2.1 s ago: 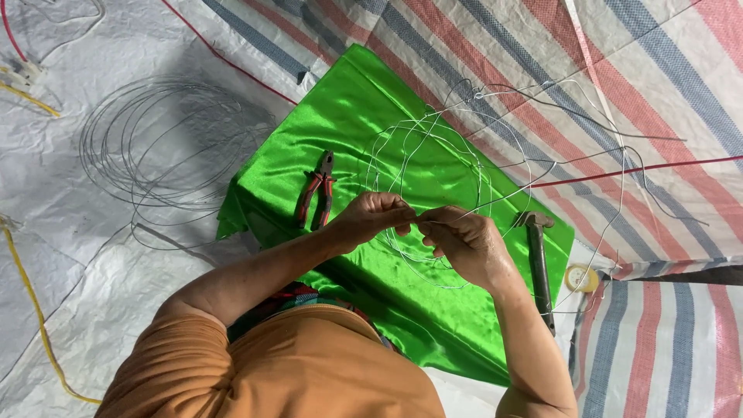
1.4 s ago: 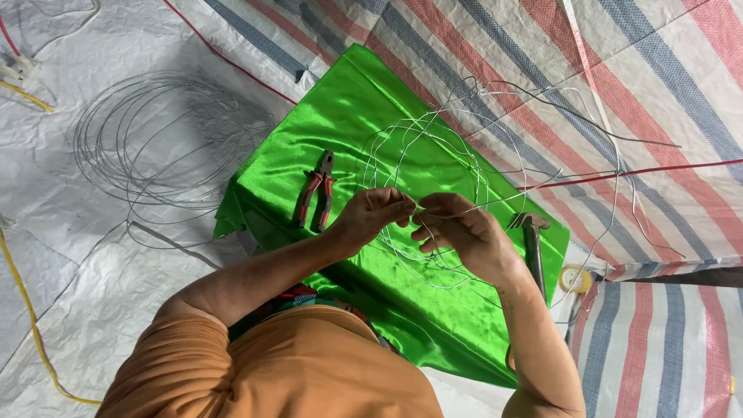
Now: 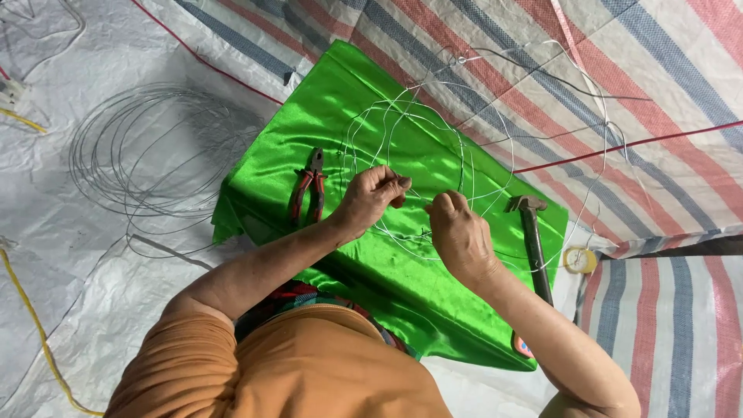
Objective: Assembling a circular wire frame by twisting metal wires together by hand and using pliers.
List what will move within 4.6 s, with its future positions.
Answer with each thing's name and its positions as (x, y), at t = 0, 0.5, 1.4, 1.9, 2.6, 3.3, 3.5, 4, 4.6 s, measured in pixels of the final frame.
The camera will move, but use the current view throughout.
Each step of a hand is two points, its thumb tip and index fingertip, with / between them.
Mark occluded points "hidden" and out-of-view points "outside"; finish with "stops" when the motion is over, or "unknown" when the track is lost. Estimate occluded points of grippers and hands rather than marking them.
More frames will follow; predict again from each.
left hand: (408, 179)/(406, 188) (403, 163)/(403, 174) (428, 175)/(420, 145) (414, 172)/(411, 169) (409, 198)/(409, 195) (422, 229)/(421, 226) (425, 225)/(425, 220) (418, 234)/(419, 232) (418, 218)/(409, 242)
right hand: (425, 210)/(438, 211) (450, 200)/(446, 197) (463, 208)/(447, 203) (459, 204)/(452, 202) (517, 219)/(505, 208) (477, 179)/(466, 166) (468, 149)/(456, 138) (458, 142)/(444, 139) (502, 135)/(482, 171)

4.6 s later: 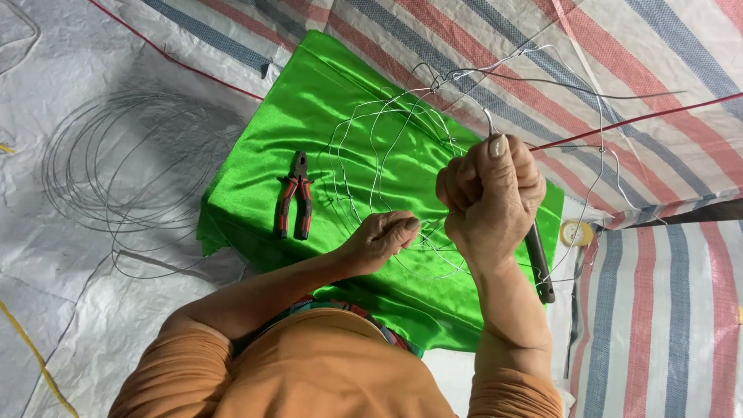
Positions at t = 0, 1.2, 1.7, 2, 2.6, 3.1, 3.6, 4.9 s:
circular silver wire frame: (455, 165) (486, 171) (482, 160) (478, 157) (472, 158) (470, 151) stops
left hand: (413, 221)/(405, 247) (418, 216)/(417, 204) (425, 209)/(428, 192) (422, 213)/(422, 193) (428, 215)/(431, 206) (430, 209)/(435, 200) (435, 212)/(438, 196) (435, 215)/(435, 211)
right hand: (500, 140)/(479, 179) (445, 205)/(446, 204) (442, 209)/(442, 209) (447, 206)/(443, 210) (449, 214)/(436, 210) (447, 231)/(448, 210) (448, 217)/(440, 211) (473, 179)/(485, 172)

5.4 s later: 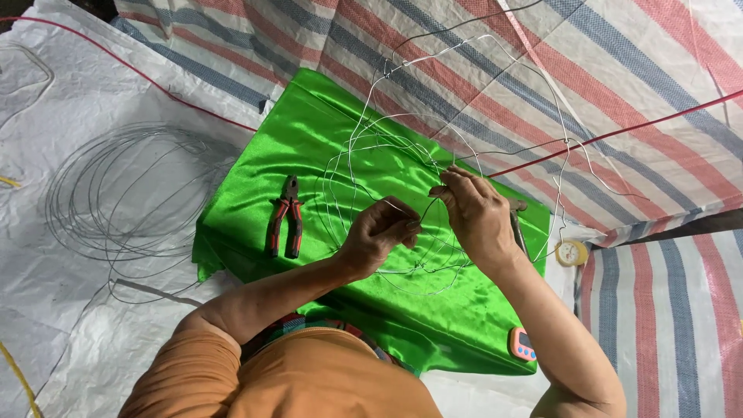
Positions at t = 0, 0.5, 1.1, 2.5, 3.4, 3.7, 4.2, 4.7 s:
right hand: (430, 187)/(442, 175) (421, 224)/(418, 233) (428, 245)/(436, 223) (411, 284)/(405, 270) (434, 261)/(413, 251) (402, 254)/(407, 244) (407, 241)/(410, 236) (431, 217)/(427, 222)

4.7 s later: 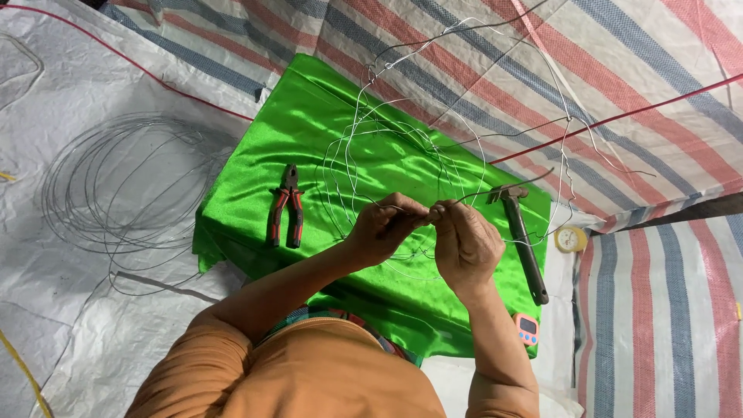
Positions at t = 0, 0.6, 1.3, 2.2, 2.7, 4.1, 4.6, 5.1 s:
left hand: (427, 218)/(429, 213) (437, 220)/(442, 217) (424, 231)/(429, 230) (413, 218)/(411, 212) (395, 226)/(395, 218) (394, 238)/(392, 211) (371, 180)/(377, 182) (395, 186)/(398, 188)
right hand: (439, 206)/(435, 210) (514, 185)/(485, 182) (489, 152)/(469, 148) (535, 252)/(565, 225) (518, 263)/(524, 249) (419, 229)/(419, 224) (405, 219)/(409, 219) (400, 197)/(404, 203)

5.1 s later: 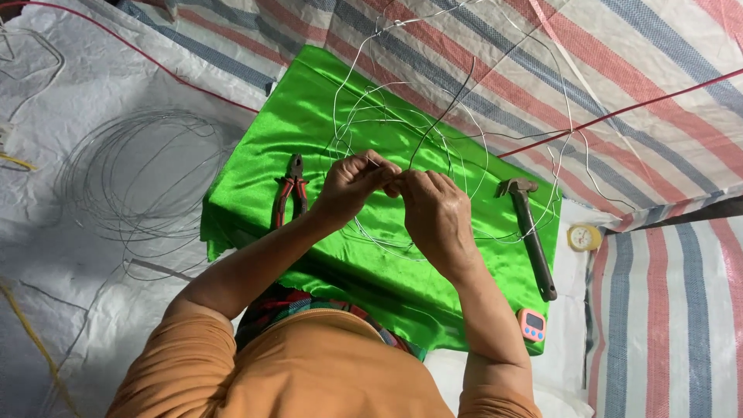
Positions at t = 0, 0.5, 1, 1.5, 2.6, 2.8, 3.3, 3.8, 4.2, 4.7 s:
circular silver wire frame: (447, 135) (453, 132) (458, 134) (451, 126) (447, 148) (451, 146) (438, 141) (441, 147) (443, 150) (417, 149)
left hand: (393, 170)/(396, 172) (355, 143)/(364, 146) (385, 157)/(388, 164) (390, 144)/(390, 142) (390, 126)/(391, 130) (395, 135)/(396, 141) (361, 110)/(365, 115) (373, 144)/(378, 150) (379, 158)/(382, 162) (317, 160)/(323, 165)
right hand: (397, 181)/(402, 187) (392, 172)/(402, 181) (394, 159)/(403, 164) (429, 237)/(425, 233) (403, 261)/(394, 249) (402, 253)/(395, 242) (405, 256)/(396, 249) (383, 234)/(386, 228) (349, 218)/(360, 214) (349, 219)/(358, 215)

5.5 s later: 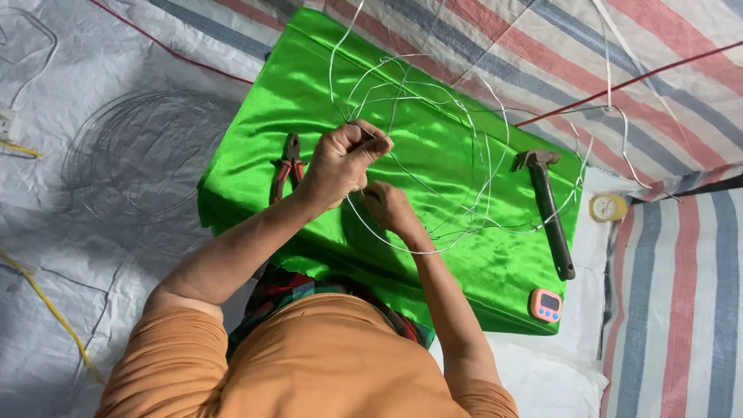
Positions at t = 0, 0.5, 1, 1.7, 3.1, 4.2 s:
circular silver wire frame: (459, 125) (450, 133) (442, 135) (454, 131) (414, 141) (407, 132)
left hand: (387, 141)/(385, 143) (375, 125)/(374, 132) (379, 125)/(379, 131) (379, 135)/(384, 136) (406, 267)/(413, 257) (427, 239)/(426, 237)
right hand: (365, 198)/(365, 195) (435, 253)/(436, 246) (486, 221)/(482, 221) (480, 225)/(477, 225) (477, 224)/(474, 222) (481, 223)/(470, 217)

